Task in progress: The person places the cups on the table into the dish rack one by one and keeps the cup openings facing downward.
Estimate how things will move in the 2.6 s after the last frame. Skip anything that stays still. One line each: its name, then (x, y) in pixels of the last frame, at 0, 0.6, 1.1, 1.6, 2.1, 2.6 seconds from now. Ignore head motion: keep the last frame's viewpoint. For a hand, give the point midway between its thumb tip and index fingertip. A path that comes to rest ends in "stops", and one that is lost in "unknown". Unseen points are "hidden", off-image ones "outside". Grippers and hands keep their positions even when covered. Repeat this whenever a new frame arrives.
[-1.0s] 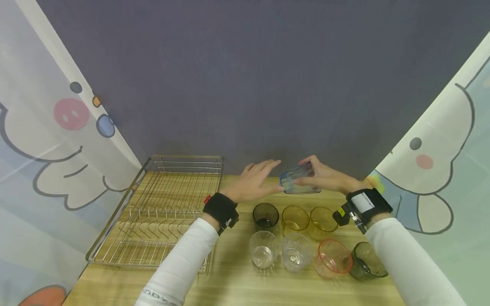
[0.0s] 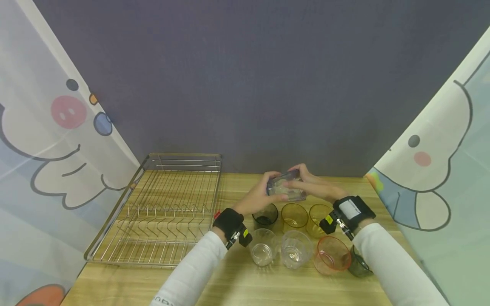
blue-tinted glass cup: (286, 186) (281, 189) (279, 189) (269, 186) (252, 183) (240, 173)
left hand: (285, 185) (273, 176) (271, 178) (261, 173) (246, 167) (233, 155)
right hand: (288, 179) (282, 180) (280, 179) (287, 169) (300, 163) (304, 154)

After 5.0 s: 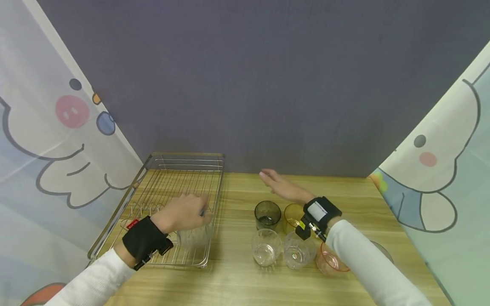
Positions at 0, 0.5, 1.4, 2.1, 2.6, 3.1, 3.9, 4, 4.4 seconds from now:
blue-tinted glass cup: (194, 233) (194, 240) stops
left hand: (206, 221) (205, 230) (205, 232) (202, 227) (202, 228) (205, 227) (201, 199) (199, 192) (204, 174)
right hand: (261, 173) (260, 174) (251, 187) (240, 200) (239, 203) (243, 200) (266, 177) (271, 173) (282, 164)

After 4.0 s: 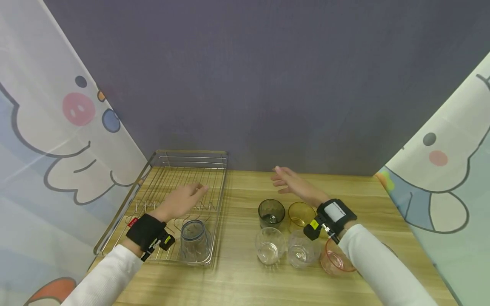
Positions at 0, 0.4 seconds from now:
left hand: (203, 190) (208, 172)
right hand: (275, 171) (286, 162)

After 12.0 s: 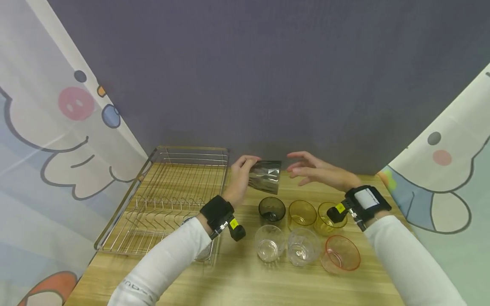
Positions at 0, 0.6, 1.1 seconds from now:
large smoky gray glass cup: (264, 176) (239, 168) hidden
left hand: (257, 159) (231, 152) unknown
right hand: (293, 164) (314, 160) unknown

